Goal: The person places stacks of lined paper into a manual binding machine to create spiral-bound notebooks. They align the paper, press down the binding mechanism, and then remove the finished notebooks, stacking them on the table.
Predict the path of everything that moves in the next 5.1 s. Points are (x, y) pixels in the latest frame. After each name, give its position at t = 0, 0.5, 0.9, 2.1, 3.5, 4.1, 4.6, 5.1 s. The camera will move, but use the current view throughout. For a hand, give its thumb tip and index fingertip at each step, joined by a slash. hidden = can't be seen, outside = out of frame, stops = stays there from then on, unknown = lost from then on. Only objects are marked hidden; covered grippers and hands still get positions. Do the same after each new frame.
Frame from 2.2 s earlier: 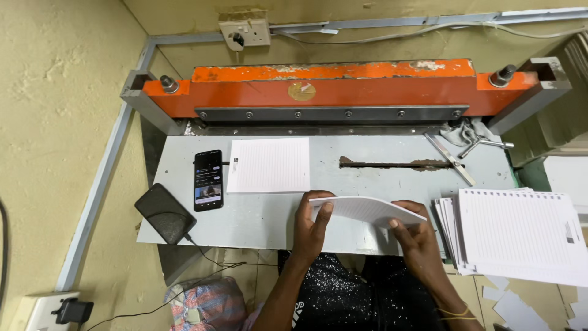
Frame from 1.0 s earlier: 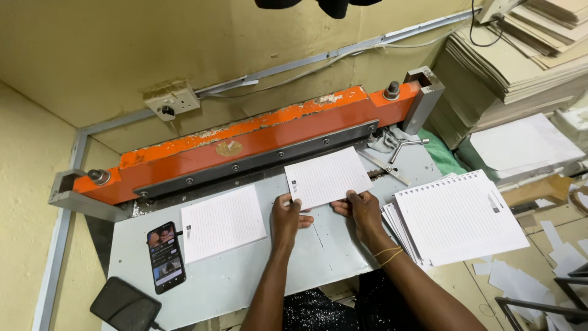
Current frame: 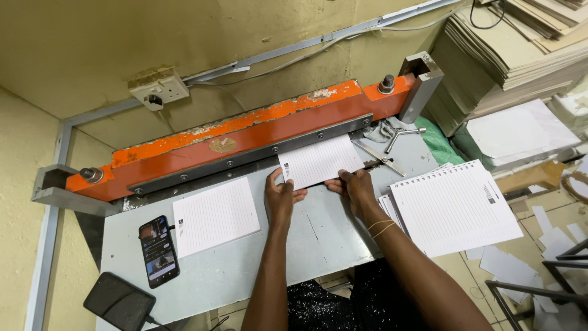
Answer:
bundle of lined paper: (321, 162) (391, 163) (452, 204) (449, 208) stops
bundle of lined paper: (216, 217) (216, 217) (216, 217) (317, 232) (321, 160) (319, 161) (319, 159) (477, 183)
left hand: (289, 182)/(280, 170) (261, 220)/(255, 205) (229, 237)/(228, 235) (265, 249)/(269, 229) (287, 180)/(281, 174) (286, 179)/(280, 171) (286, 179)/(278, 169) (233, 238)/(233, 236)
right hand: (340, 172)/(340, 172) (414, 183)/(417, 187) (447, 249)/(440, 228) (345, 234)/(344, 222) (341, 171)/(339, 173) (340, 169)/(339, 172) (339, 168)/(337, 171) (482, 238)/(466, 215)

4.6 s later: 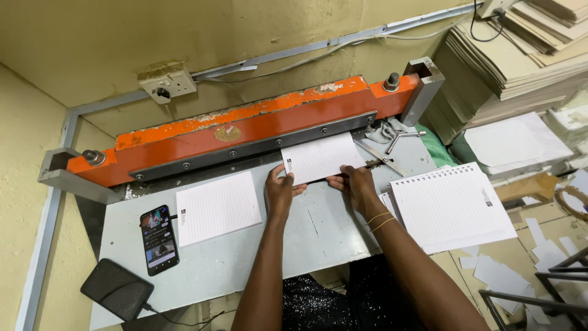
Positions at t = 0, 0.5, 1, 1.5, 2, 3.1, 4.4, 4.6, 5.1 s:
bundle of lined paper: (322, 158) (476, 185) (447, 208) (447, 208) (447, 208) (447, 208) (447, 208) (447, 208) hidden
bundle of lined paper: (219, 208) (219, 208) (218, 205) (245, 209) (312, 224) (320, 160) (355, 167) (454, 173) (438, 202)
bundle of lined paper: hidden hidden hidden (217, 206) (217, 206) (217, 206) (217, 206) (217, 206) (261, 229)
left hand: (290, 175)/(282, 166) (236, 230)/(236, 228) (228, 226)/(230, 222) (192, 218)/(181, 212) (275, 231)/(276, 224) (289, 181)/(282, 175) (232, 228)/(232, 224) (228, 224)/(231, 222) (264, 252)/(266, 250)
right hand: (342, 168)/(340, 171) (479, 237)/(464, 215) (336, 216)/(327, 214) (278, 203)/(277, 204) (338, 228)/(343, 232) (338, 172)/(337, 174) (380, 172)/(382, 180) (446, 211)/(451, 205) (300, 223)/(295, 227)

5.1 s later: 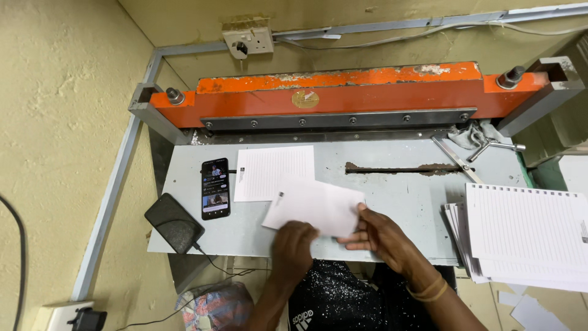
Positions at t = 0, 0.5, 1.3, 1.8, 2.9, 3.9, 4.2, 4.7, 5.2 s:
bundle of lined paper: (314, 208) (372, 214) (391, 163) (391, 152) (396, 158) (516, 228) stops
bundle of lined paper: (273, 171) (273, 171) (273, 171) (273, 171) (273, 171) (303, 202) (345, 209) (369, 217) (392, 171)
left hand: (315, 231)/(317, 230) (330, 212)/(328, 206) (353, 171)/(347, 170) (351, 165)/(346, 156) (308, 194)/(308, 188) (306, 230)/(305, 221) (292, 202)/(292, 189) (332, 217)/(329, 209) (362, 166)/(348, 164)
right hand: (361, 213)/(352, 215) (402, 222)/(398, 215) (411, 185)/(402, 189) (409, 170)/(402, 172) (419, 173)/(418, 180) (331, 201)/(325, 203) (376, 212)/(384, 211) (392, 226)/(388, 224) (405, 199)/(398, 207)

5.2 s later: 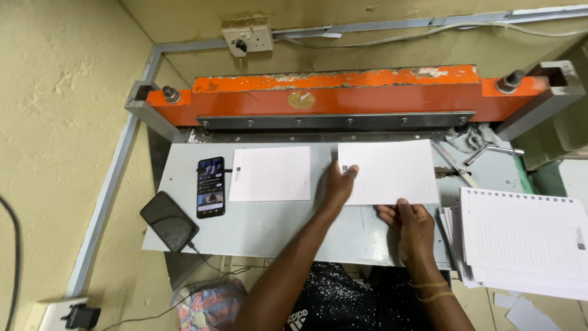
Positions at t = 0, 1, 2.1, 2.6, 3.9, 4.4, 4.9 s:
bundle of lined paper: (389, 172) (390, 152) (551, 230) (531, 243) stops
bundle of lined paper: (270, 174) (270, 174) (270, 174) (271, 170) (370, 222) (389, 158) (395, 148)
left hand: (358, 166)/(345, 162) (350, 162)/(345, 152) (281, 196)/(282, 194) (277, 190)/(277, 188) (336, 205)/(323, 196) (349, 160)/(346, 162) (352, 158)/(346, 149)
right hand: (400, 200)/(394, 208) (406, 168)/(403, 170) (527, 283)/(522, 261) (361, 188)/(343, 193) (406, 239)/(406, 250) (407, 180)/(399, 184) (410, 167)/(406, 169)

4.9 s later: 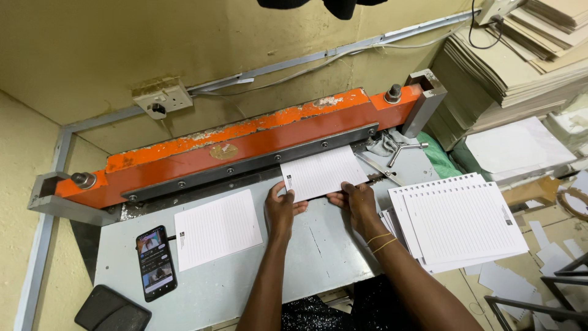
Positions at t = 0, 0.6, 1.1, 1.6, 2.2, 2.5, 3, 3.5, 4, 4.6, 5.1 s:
bundle of lined paper: (323, 173) (321, 174) (321, 173) (489, 197) (458, 218) stops
bundle of lined paper: (218, 230) (218, 230) (218, 230) (218, 230) (211, 225) (222, 223) (319, 244) (320, 252) (322, 194) (321, 174) (321, 174)
left hand: (289, 193)/(283, 185) (288, 192)/(281, 182) (288, 192)/(281, 182) (234, 252)/(234, 244) (222, 244)/(222, 240) (191, 250)/(179, 241) (276, 256)/(278, 243) (286, 257)/(281, 252) (293, 189)/(285, 188) (288, 193)/(282, 185) (288, 193)/(281, 184)
right hand: (343, 185)/(341, 187) (341, 185)/(340, 186) (342, 183)/(340, 185) (487, 248)/(474, 231) (263, 214)/(260, 225) (249, 218)/(252, 212) (342, 246)/(343, 242) (347, 252)/(348, 266) (346, 212)/(341, 218) (341, 185)/(338, 189) (342, 185)/(339, 187)

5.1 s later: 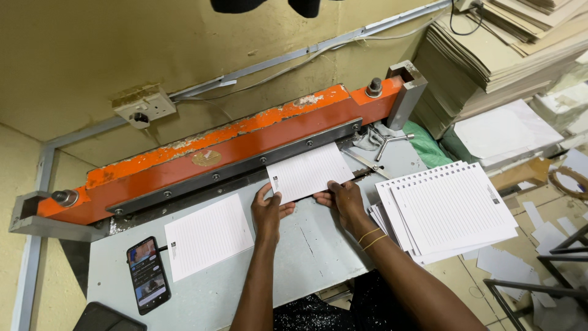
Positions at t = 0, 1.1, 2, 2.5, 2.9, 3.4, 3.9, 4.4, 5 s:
bundle of lined paper: (310, 172) (313, 170) (446, 206) stops
bundle of lined paper: (209, 236) (209, 236) (209, 236) (204, 234) (241, 238) (308, 236) (305, 209) (306, 174) (308, 170)
left hand: (277, 194)/(270, 185) (280, 193)/(270, 181) (222, 261)/(223, 255) (216, 256)/(216, 252) (184, 249)/(167, 241) (276, 248)/(276, 237) (276, 214)/(271, 212) (277, 202)/(270, 196) (279, 196)/(272, 184)
right hand: (331, 182)/(329, 183) (331, 179)/(331, 179) (446, 252)/(431, 229) (243, 221)/(241, 235) (265, 234)/(258, 228) (338, 237)/(338, 237) (336, 237)/(334, 247) (324, 186)/(321, 189) (325, 182)/(324, 182)

